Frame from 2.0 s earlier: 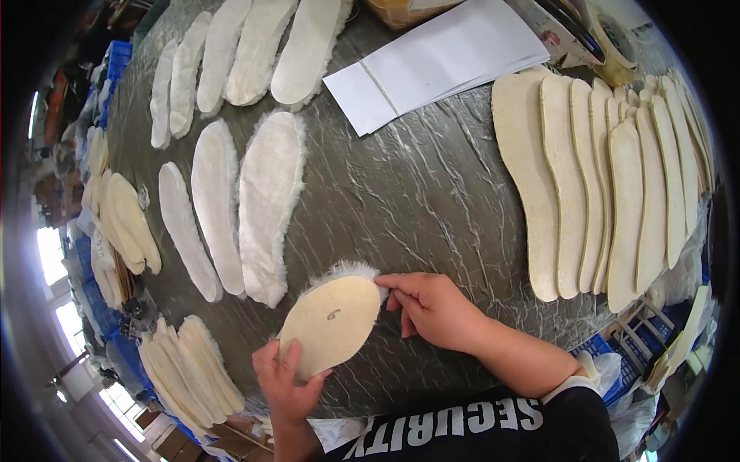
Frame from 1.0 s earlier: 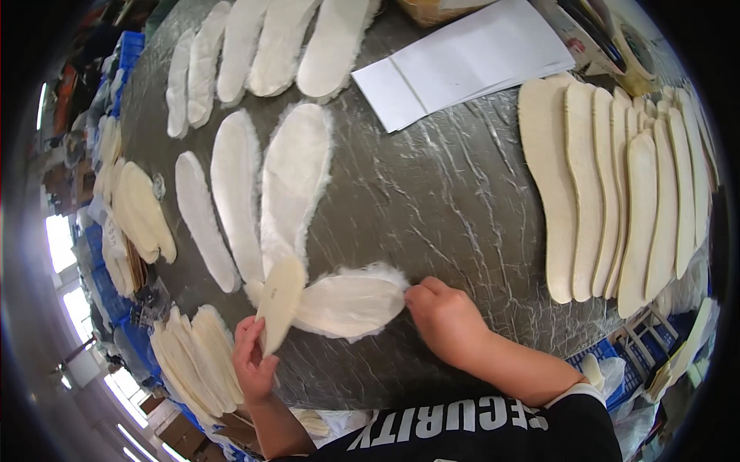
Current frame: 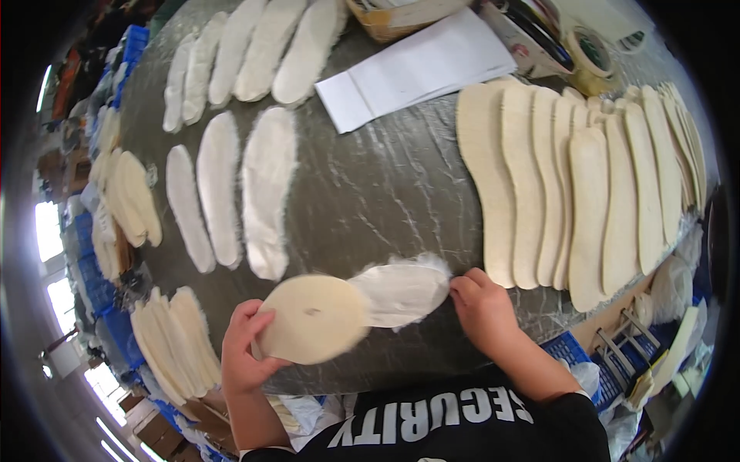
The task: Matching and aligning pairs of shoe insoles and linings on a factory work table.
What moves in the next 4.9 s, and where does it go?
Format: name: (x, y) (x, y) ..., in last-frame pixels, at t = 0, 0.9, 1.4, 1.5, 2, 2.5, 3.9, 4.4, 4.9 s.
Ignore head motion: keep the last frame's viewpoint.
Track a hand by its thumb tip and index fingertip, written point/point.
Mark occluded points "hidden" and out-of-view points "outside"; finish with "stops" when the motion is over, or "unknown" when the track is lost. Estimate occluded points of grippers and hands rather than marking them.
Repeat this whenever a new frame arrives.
beige insole marked 6: (308, 320) (363, 307) (363, 304) (364, 303) (362, 299) (362, 300) (378, 300) stops
white fleece insole lining: (391, 293) (396, 262) (397, 260) (397, 259) (400, 255) (349, 274) (376, 267) (373, 277) (372, 278)
left hand: (289, 362)/(268, 312) (343, 347)/(327, 307) (341, 344)/(326, 304) (340, 344)/(327, 302) (338, 338)/(328, 295) (352, 338)/(344, 298) (359, 346)/(354, 298) (369, 343)/(358, 299) (369, 339)/(359, 293)
right hand: (456, 294)/(454, 290) (443, 305)/(436, 284) (442, 307)/(435, 283) (442, 306)/(435, 284) (440, 307)/(441, 275) (404, 341)/(382, 277) (379, 360)/(365, 345) (385, 362)/(369, 348) (392, 369)/(373, 357)

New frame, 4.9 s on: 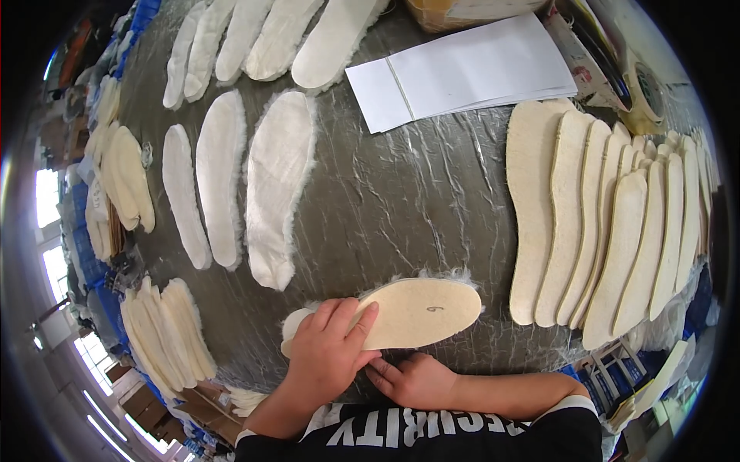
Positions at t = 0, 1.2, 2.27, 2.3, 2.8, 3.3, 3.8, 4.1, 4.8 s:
beige insole marked 6: (393, 315) (373, 317) (381, 315) (381, 315) (399, 308) (358, 331) (362, 334) (366, 324) (366, 318)
white fleece insole lining: (382, 288) (327, 305) (340, 299) (339, 299) (319, 312) (340, 319) (341, 322) (342, 314) (334, 299)
left hand: (377, 358)/(372, 312) (311, 332)/(303, 327) (322, 321)/(316, 319) (322, 320)/(316, 318) (287, 323)/(289, 314) (330, 326)/(330, 325) (332, 326)/(332, 323) (335, 327)/(339, 320) (338, 335)/(338, 325)
right hand: (394, 384)/(375, 370) (414, 343)/(381, 297) (427, 345)/(399, 292) (426, 345)/(399, 291) (361, 344)/(317, 315) (357, 348)/(345, 323) (344, 309)/(358, 309) (348, 303)/(361, 302) (348, 292)/(360, 296)

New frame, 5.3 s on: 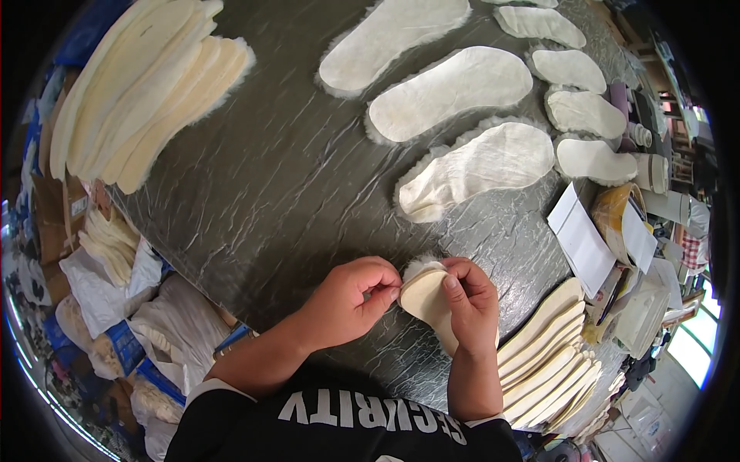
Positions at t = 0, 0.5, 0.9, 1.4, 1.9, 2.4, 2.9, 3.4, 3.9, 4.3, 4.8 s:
beige insole marked 6: (435, 305) (435, 306) (427, 312) (434, 320) (430, 328) (429, 330) (425, 333) (431, 344) (439, 353) (449, 357) (453, 360)
white fleece insole lining: (423, 267) (424, 269) (418, 283) (412, 300) (410, 313) (409, 320) (404, 309) (403, 328) (408, 340) (406, 351) (401, 358)
left hand: (391, 293)/(394, 291) (397, 301)/(397, 295) (406, 310)/(403, 283) (387, 313)/(405, 290) (398, 322)/(402, 316) (387, 336)/(396, 324) (377, 315)/(381, 303) (381, 330)/(379, 331) (380, 349)/(378, 347) (382, 354)/(380, 351) (384, 348)/(382, 349)
right hand: (442, 278)/(442, 282) (444, 280)/(444, 284) (421, 302)/(430, 301) (400, 320)/(428, 300) (391, 335)/(420, 309) (392, 333)/(419, 313) (398, 327)/(412, 303) (399, 343)/(422, 332) (403, 359)/(423, 351) (404, 369)/(417, 363) (401, 378)/(416, 376)

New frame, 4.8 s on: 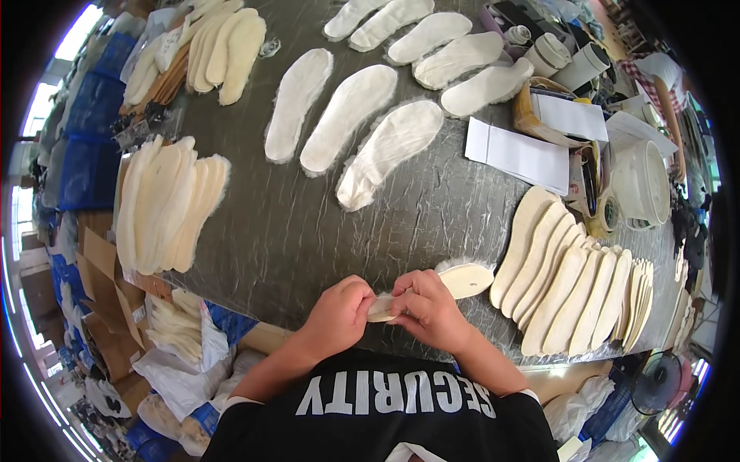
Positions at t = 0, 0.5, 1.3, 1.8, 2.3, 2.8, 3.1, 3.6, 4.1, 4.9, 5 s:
beige insole marked 6: (428, 292) (431, 300) (416, 322) (386, 315) (395, 322) (397, 312) (394, 310) (387, 305) stops
white fleece insole lining: (384, 303) (386, 312) (422, 345) (404, 340) (404, 343) (401, 335) (399, 336) (394, 339) (388, 333) stops
left hand: (370, 300)/(367, 300) (373, 318)/(373, 314) (394, 309)/(399, 297) (355, 300)/(358, 291) (369, 313)/(376, 309) (370, 301)/(375, 297) (372, 301)/(373, 295) (372, 302)/(371, 297) (361, 301)/(361, 292) (359, 298)/(357, 296) (358, 299)/(356, 297)
right hand: (395, 321)/(397, 310) (392, 317)/(400, 307) (402, 283)/(386, 291) (385, 321)/(359, 300) (380, 308)/(357, 295) (395, 281)/(364, 301) (390, 338)/(364, 308) (377, 330)/(362, 307) (381, 324)/(367, 309) stops

